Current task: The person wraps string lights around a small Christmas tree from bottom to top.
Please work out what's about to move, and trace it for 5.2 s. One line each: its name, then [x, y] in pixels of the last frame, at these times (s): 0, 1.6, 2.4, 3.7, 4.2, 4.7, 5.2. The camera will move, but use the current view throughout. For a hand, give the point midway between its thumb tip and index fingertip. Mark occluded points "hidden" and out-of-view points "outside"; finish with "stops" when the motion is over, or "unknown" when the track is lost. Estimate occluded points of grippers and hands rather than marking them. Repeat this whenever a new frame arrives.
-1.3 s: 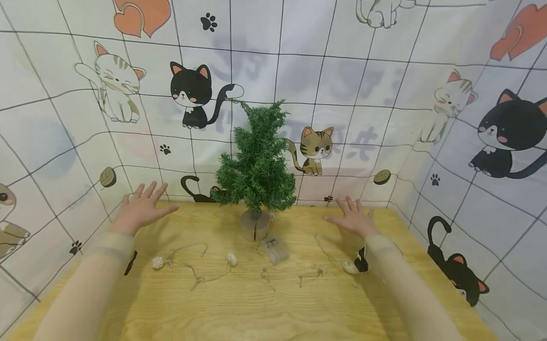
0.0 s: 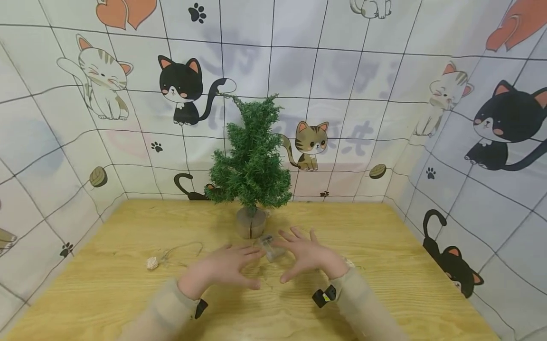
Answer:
string lights with white woven balls: [265, 260] [237, 254] [256, 273] [235, 238] [221, 210] [220, 204] [214, 201]
left hand: [266, 267] [182, 220] [224, 244] [226, 236] [213, 219] [212, 216] [209, 214]
right hand: [278, 261] [285, 284] [273, 272] [262, 229] [250, 191] [236, 186] [230, 178]

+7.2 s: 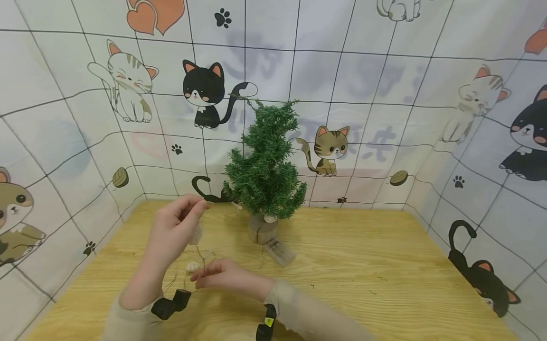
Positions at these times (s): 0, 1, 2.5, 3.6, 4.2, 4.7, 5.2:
string lights with white woven balls: [199, 242] [255, 235] [290, 255] [304, 218] [308, 174] [294, 144] [291, 148]
left hand: [210, 205] [196, 190] [228, 233] [257, 203] [284, 193] [240, 169] [222, 169]
right hand: [198, 283] [271, 241] [298, 229] [394, 206] [391, 161] [384, 143] [390, 149]

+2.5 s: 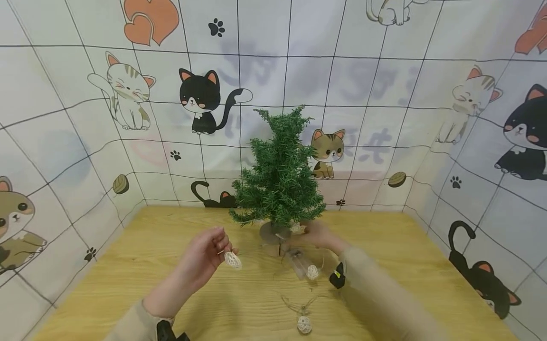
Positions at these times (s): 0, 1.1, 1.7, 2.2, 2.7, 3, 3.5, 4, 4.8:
string lights with white woven balls: [286, 258] [297, 221] [300, 177] [285, 148] [283, 152] [287, 142] [294, 117] [282, 99] [266, 94]
left hand: [222, 236] [249, 207] [276, 196] [232, 173] [215, 174] [230, 158] [226, 137] [228, 133] [216, 126]
right hand: [296, 232] [388, 208] [382, 163] [374, 145] [381, 151] [384, 145] [402, 106] [399, 57] [338, 59]

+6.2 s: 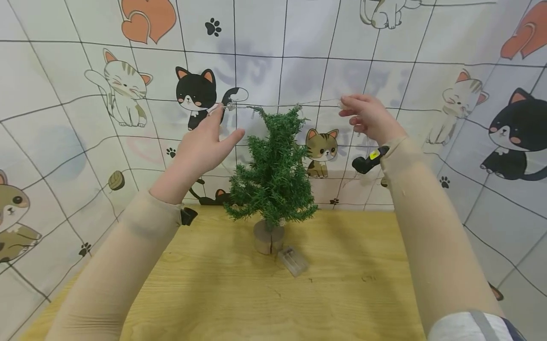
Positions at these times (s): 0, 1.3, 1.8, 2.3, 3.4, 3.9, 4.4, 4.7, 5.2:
string lights with white woven balls: [282, 107] [274, 136] [291, 159] [306, 166] [347, 163] [342, 187] [309, 203] [292, 209] [284, 215]
left hand: [234, 115] [223, 143] [236, 165] unknown
right hand: [343, 100] [323, 98] [335, 137] [365, 147] [378, 155] [347, 183] [311, 202] [294, 207] [284, 212]

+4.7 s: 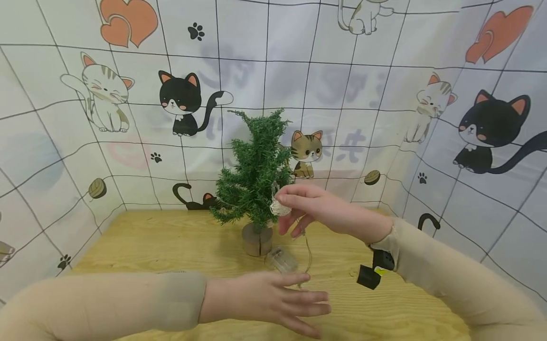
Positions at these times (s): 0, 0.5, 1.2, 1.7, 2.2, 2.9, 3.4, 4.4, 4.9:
string lights with white woven balls: [279, 207] [271, 214] [244, 234] [239, 239] [272, 244] [258, 150] [257, 150] [258, 160] [254, 154]
left hand: [310, 317] [295, 293] outside [291, 328] [283, 240] [245, 129] [262, 88] [224, 155] [221, 130]
right hand: [280, 205] [270, 211] [251, 245] [268, 300] [302, 260] [314, 127] [332, 93] [316, 132] [309, 108]

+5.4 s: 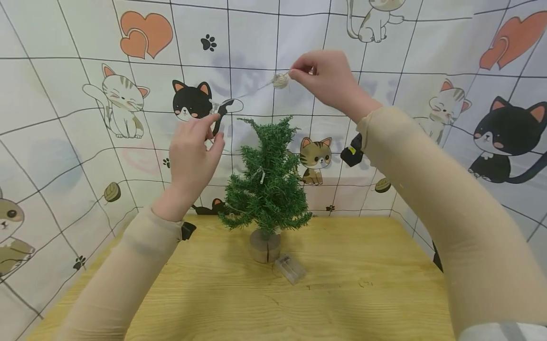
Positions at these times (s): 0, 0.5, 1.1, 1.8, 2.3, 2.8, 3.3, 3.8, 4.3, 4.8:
string lights with white woven balls: [252, 156] [253, 159] [255, 173] [266, 173] [271, 174] stops
left hand: [222, 124] [223, 135] [232, 145] [246, 152] [250, 167] [240, 153] [236, 127] [289, 124] [292, 129] [291, 117]
right hand: [294, 74] [297, 84] [298, 104] [319, 129] [336, 144] [348, 140] [343, 139] [317, 136] [292, 126] [296, 107]

